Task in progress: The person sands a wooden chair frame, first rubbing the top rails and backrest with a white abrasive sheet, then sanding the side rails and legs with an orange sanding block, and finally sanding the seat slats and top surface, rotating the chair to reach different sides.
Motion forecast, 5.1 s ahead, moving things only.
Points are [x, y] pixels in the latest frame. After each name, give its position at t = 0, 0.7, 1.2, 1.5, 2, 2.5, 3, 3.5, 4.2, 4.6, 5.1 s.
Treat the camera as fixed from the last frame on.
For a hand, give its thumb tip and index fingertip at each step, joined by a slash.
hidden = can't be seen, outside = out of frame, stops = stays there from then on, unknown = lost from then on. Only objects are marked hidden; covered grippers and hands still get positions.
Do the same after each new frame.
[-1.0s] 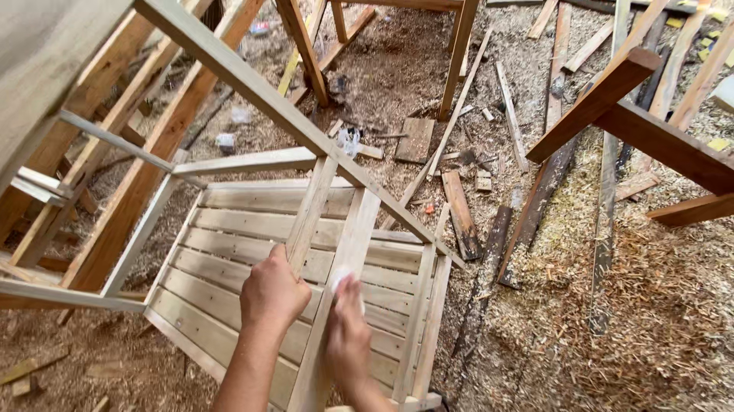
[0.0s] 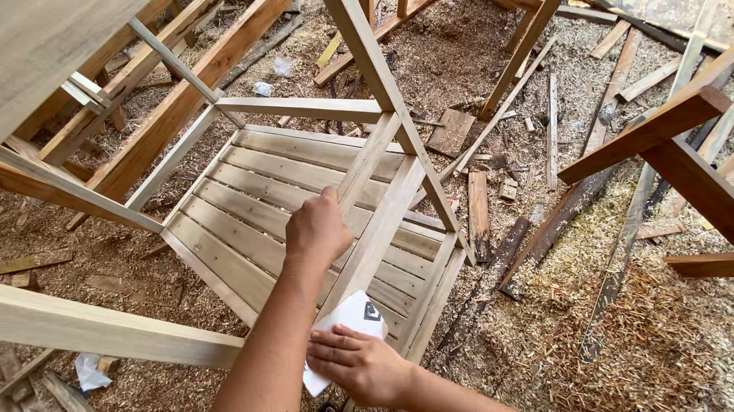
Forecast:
pale wooden slatted shelf frame: [292, 177] [310, 166] [319, 166] [313, 167] [306, 164] [172, 154] [142, 169] [285, 218] [376, 236] [369, 222] [411, 232]
white and orange sandpaper sheet: [347, 332] [353, 289] [347, 311] [409, 176] [363, 287] [353, 194] [381, 147] [648, 293] outside [613, 227] [414, 187]
left hand: [337, 224]/[331, 205] [329, 233]/[323, 209] [334, 239]/[321, 216] [333, 237]/[321, 215] [351, 211]/[325, 191] [306, 147]/[295, 100] [290, 120]/[201, 72] [658, 370]/[603, 275] [624, 287]/[568, 200] [485, 225]/[488, 189] [367, 131]/[373, 97]
right hand: [323, 359]/[298, 345] [347, 305]/[355, 271] [343, 310]/[350, 277] [409, 180]/[416, 166] [363, 300]/[355, 284] [355, 204]/[347, 187] [374, 162]/[368, 134] [623, 299]/[604, 272] outside [553, 220]/[565, 191] [343, 188]/[358, 157]

